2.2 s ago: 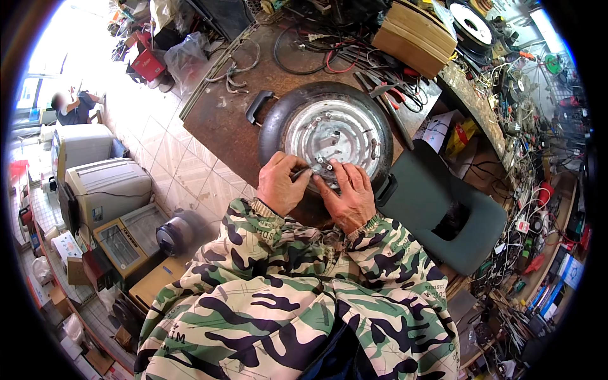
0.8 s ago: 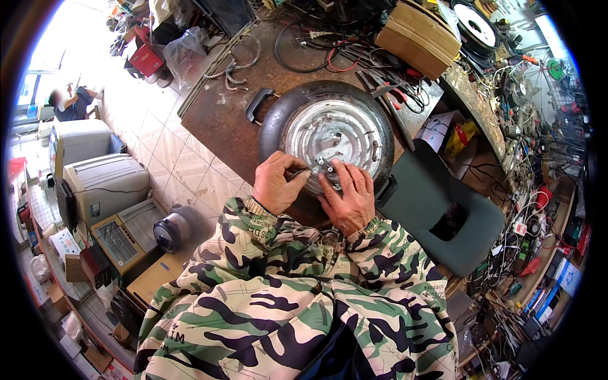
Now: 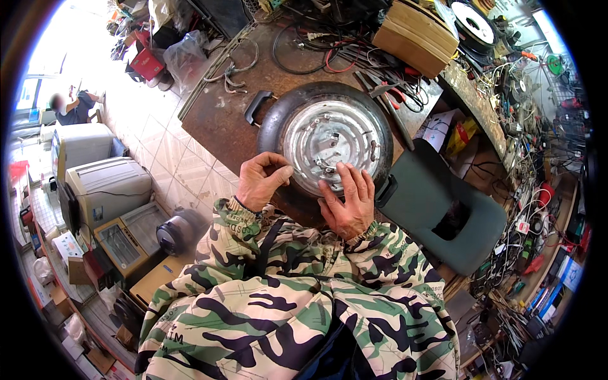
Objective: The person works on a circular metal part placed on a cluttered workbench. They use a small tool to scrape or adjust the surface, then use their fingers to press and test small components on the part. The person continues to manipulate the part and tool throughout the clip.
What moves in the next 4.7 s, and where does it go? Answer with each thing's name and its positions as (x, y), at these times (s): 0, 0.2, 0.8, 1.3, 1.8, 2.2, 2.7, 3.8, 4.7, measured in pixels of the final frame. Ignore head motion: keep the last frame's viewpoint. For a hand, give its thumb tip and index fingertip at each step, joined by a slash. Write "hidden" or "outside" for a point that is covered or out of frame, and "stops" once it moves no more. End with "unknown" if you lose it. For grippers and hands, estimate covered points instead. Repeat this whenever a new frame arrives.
small gray stick-like tool: hidden hidden hidden (338, 224) (331, 217) (317, 209) hidden hidden hidden
left hand: (289, 169)/(288, 165) (286, 166)/(285, 163) (284, 171)/(285, 170) (325, 216)/(327, 215) (331, 217)/(334, 209) (315, 213)/(320, 204) (314, 200)/(309, 200) (332, 177)/(307, 174) (326, 177)/(307, 175)
right hand: (323, 202)/(318, 182) (320, 201)/(317, 181) (320, 208)/(318, 188) (328, 226)/(332, 209) (335, 224)/(337, 213) (364, 196)/(363, 189) (342, 178)/(341, 169) (339, 171)/(332, 163) (345, 184)/(335, 163)

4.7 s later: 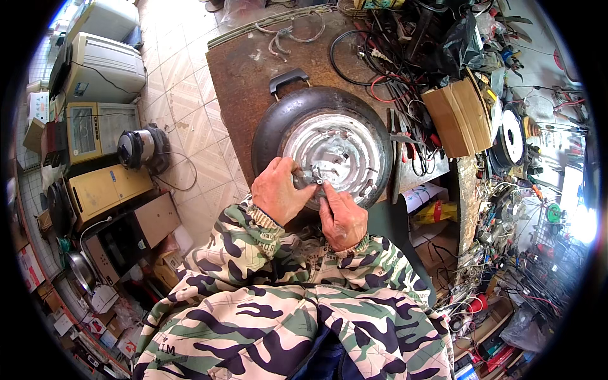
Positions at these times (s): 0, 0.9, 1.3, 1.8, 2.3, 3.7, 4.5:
left hand: (309, 185)/(294, 174) (309, 185)/(293, 173) (310, 185)/(293, 172) (309, 184)/(293, 169) (308, 184)/(290, 170) (309, 184)/(310, 175) (311, 183)/(311, 166)
right hand: (323, 202)/(326, 179) (330, 212)/(325, 183) (322, 204)/(326, 177) (324, 205)/(322, 175) (326, 208)/(321, 174) (318, 215)/(318, 176) (324, 213)/(320, 178)

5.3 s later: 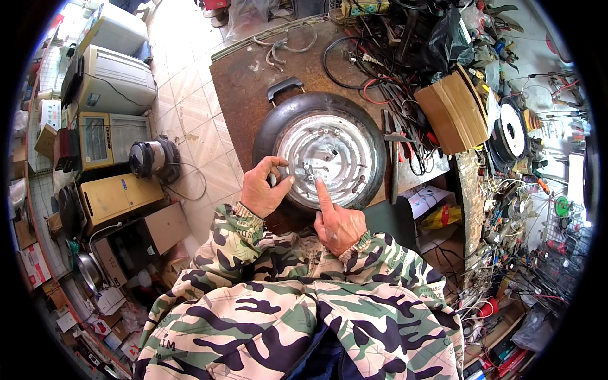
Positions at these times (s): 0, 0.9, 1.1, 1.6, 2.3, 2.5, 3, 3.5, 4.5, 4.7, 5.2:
right hand: (321, 216)/(321, 177) (325, 220)/(324, 183) (320, 215)/(321, 178) (334, 201)/(319, 177) (342, 213)/(330, 181) (340, 213)/(332, 182) (328, 211)/(330, 176) (336, 219)/(329, 184) (321, 212)/(320, 179) (328, 210)/(321, 180) (337, 206)/(322, 181)

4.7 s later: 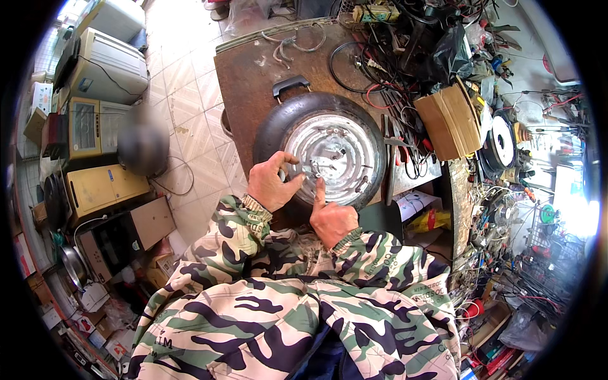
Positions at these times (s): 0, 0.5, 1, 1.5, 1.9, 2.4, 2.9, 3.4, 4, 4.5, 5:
right hand: (326, 209)/(321, 179) (336, 205)/(323, 181) (340, 205)/(328, 175) (327, 208)/(332, 171) (335, 221)/(342, 195) (338, 171)/(357, 136) (333, 172)/(346, 139) (341, 171)/(350, 137) (334, 174)/(347, 137) (336, 173)/(347, 139) (345, 172)/(343, 144)

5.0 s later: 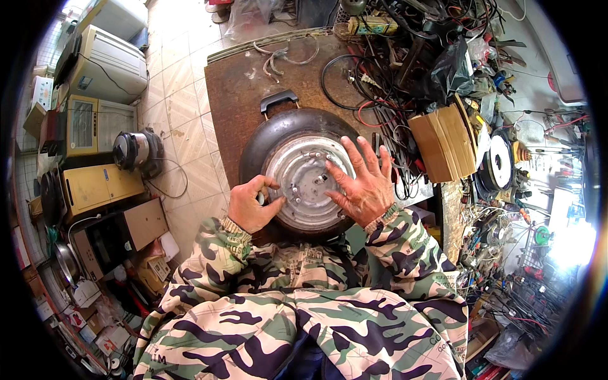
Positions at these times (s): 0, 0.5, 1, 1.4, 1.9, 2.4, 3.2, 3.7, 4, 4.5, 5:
right hand: (329, 194)/(329, 165) (337, 194)/(333, 166) (333, 190)/(342, 157) (326, 192)/(335, 160) (332, 203)/(349, 158) (327, 209)/(338, 162) (333, 198)/(336, 165) (340, 196)/(343, 168) (338, 196)/(339, 167) (340, 197)/(344, 171) (341, 199)/(342, 174)

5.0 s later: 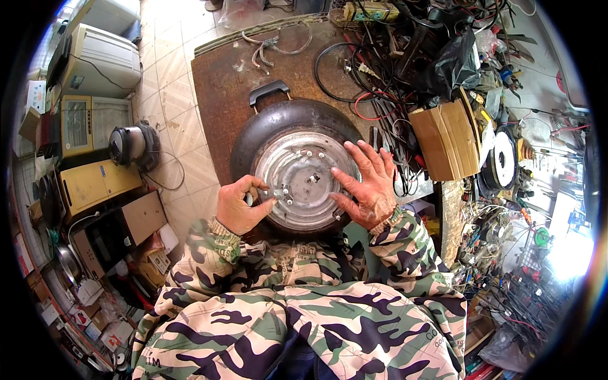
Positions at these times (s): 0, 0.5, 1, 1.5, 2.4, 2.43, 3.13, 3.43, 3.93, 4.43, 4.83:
right hand: (334, 198)/(335, 172) (333, 197)/(333, 171) (342, 182)/(336, 168) (340, 179)/(337, 172) (335, 184)/(335, 164) (334, 186)/(335, 164) (336, 192)/(343, 172) (317, 206)/(346, 159) (320, 213)/(343, 171) (322, 203)/(338, 167) (324, 206)/(339, 176)

